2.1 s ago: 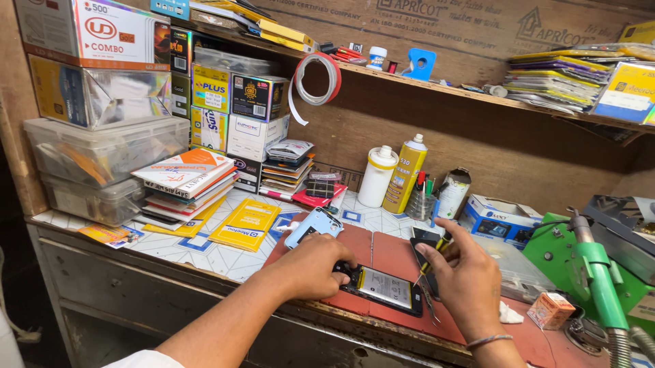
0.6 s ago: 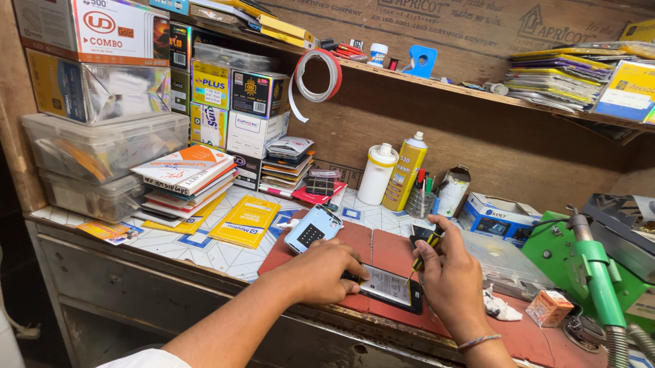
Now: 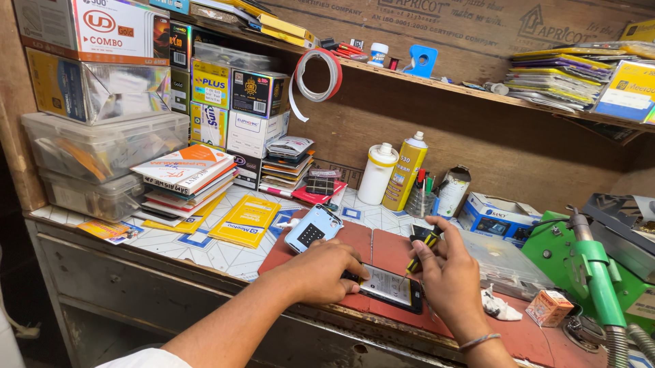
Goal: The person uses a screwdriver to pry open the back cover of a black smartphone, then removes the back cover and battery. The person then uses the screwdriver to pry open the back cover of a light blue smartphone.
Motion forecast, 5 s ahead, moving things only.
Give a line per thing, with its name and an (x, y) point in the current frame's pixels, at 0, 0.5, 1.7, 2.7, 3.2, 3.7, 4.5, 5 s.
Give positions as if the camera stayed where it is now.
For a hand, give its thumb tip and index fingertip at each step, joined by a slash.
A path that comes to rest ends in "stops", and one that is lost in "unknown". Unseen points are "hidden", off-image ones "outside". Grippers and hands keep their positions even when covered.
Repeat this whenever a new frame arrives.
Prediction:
yellow and black screwdriver: (421, 256) (384, 251) (390, 253) (376, 255) (363, 247) (366, 244) stops
left hand: (355, 294)/(365, 280) (339, 270)/(348, 264) (339, 270)/(345, 268) stops
right hand: (416, 244)/(426, 219) (388, 249)/(400, 237) (392, 247)/(398, 230) (380, 250)/(383, 215) (361, 243)/(364, 204) (366, 241)/(367, 206) (363, 241)/(369, 203) (362, 238)/(367, 209)

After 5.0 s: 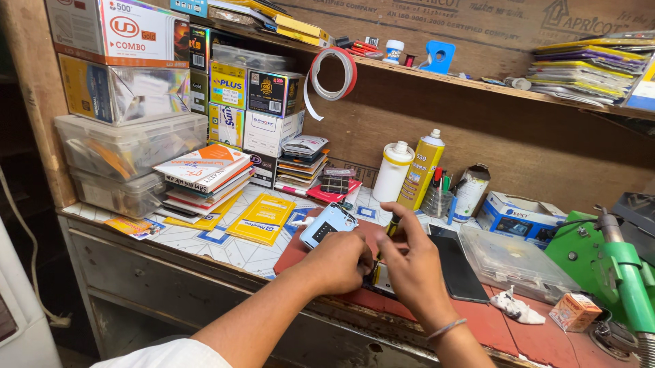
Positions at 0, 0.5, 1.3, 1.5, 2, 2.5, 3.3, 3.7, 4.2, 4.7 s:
left hand: (359, 269)/(364, 270) (362, 272)/(363, 271) (360, 273)/(365, 273) (360, 274)/(362, 272) (361, 273)/(364, 272) (360, 274)/(367, 271) (359, 274)/(366, 271) (360, 273)/(364, 273) (359, 273)/(366, 273) (379, 264)/(381, 248)

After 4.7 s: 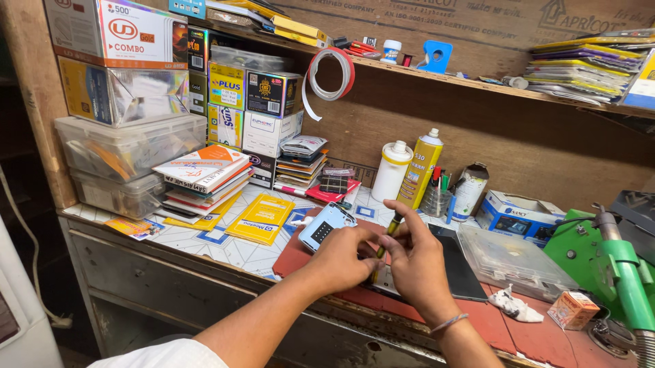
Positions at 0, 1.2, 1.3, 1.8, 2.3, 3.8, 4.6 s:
left hand: (379, 264)/(380, 248) (384, 241)/(376, 242) (383, 241)/(372, 244) (377, 247)/(375, 249) (385, 250)/(392, 240) (392, 256)/(390, 241) (391, 257)/(380, 234)
right hand: (384, 241)/(387, 207) (364, 237)/(375, 206) (364, 237)/(376, 205) (365, 235)/(378, 203) (386, 227)/(384, 206) (379, 230)/(381, 206) (389, 229)/(386, 205)

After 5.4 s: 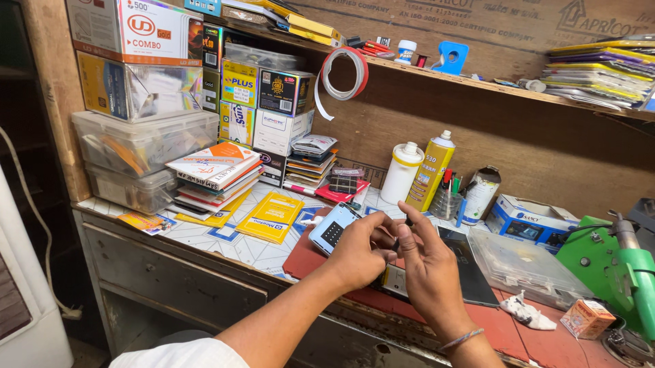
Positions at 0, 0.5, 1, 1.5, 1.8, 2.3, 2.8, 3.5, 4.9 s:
turquoise-backed smartphone: (468, 271) (468, 271) (468, 271) (468, 271) (468, 271) (468, 271) (468, 271) (489, 270) (477, 274)
right hand: (401, 230)/(402, 206) (391, 235)/(395, 206) (393, 234)/(397, 207) (385, 236)/(393, 204) (388, 236)/(398, 204) (382, 241)/(402, 202) (405, 236)/(428, 211) (426, 227)/(452, 200) (411, 246)/(427, 224)

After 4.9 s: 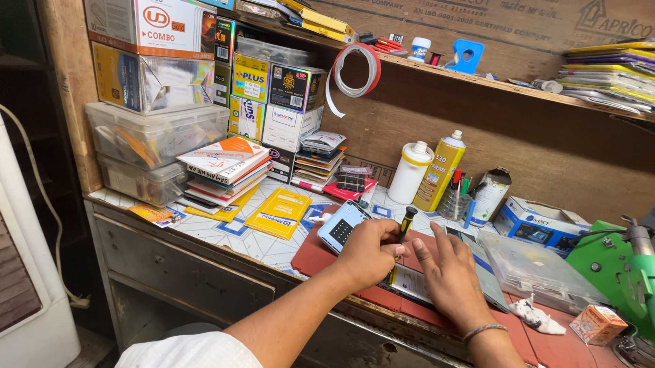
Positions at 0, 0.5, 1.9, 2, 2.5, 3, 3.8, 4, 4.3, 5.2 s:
turquoise-backed smartphone: (484, 276) (512, 274) (484, 280) (484, 280) (486, 283) (486, 278) (481, 299) (498, 299) stops
left hand: (404, 249)/(406, 244) (402, 249)/(406, 241) (404, 249)/(407, 242) (405, 251)/(406, 244) (406, 251)/(404, 240) (405, 250)/(403, 245) (408, 250)/(403, 243) (407, 252)/(405, 246) (403, 257)/(409, 249) (389, 282)/(382, 269)
right hand: (418, 246)/(435, 224) (455, 228)/(475, 212) (452, 273)/(485, 254) (454, 274)/(483, 253) (456, 274)/(486, 261) (468, 275)/(492, 267) (454, 229)/(462, 215) (423, 228)/(426, 200) (406, 237)/(418, 203) (407, 231)/(424, 214)

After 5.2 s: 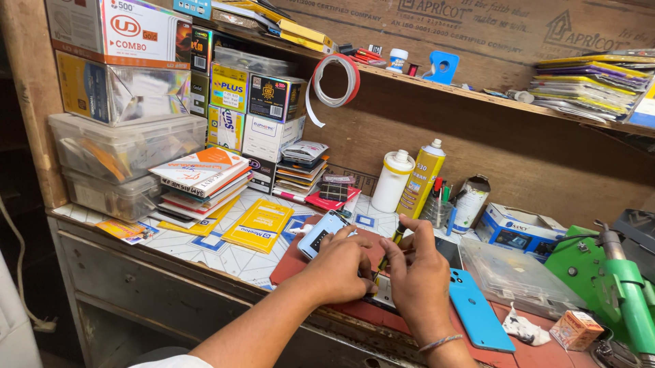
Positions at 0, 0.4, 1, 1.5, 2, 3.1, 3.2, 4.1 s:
yellow and black screwdriver: (392, 248) (382, 247) (387, 252) (383, 252) (379, 261) (385, 266) (384, 263) (388, 164)
left hand: (371, 294)/(364, 281) (372, 293)/(363, 281) (371, 294)/(362, 282) (370, 294)/(359, 281) (364, 320)/(356, 290) (364, 296)/(372, 286) (372, 291)/(390, 272) (373, 180)/(374, 177)
right hand: (386, 242)/(403, 224) (382, 245)/(391, 219) (383, 249)/(399, 221) (382, 246)/(394, 222) (375, 251)/(388, 225) (373, 249)/(389, 232) (371, 245)/(386, 230) (383, 169)/(387, 160)

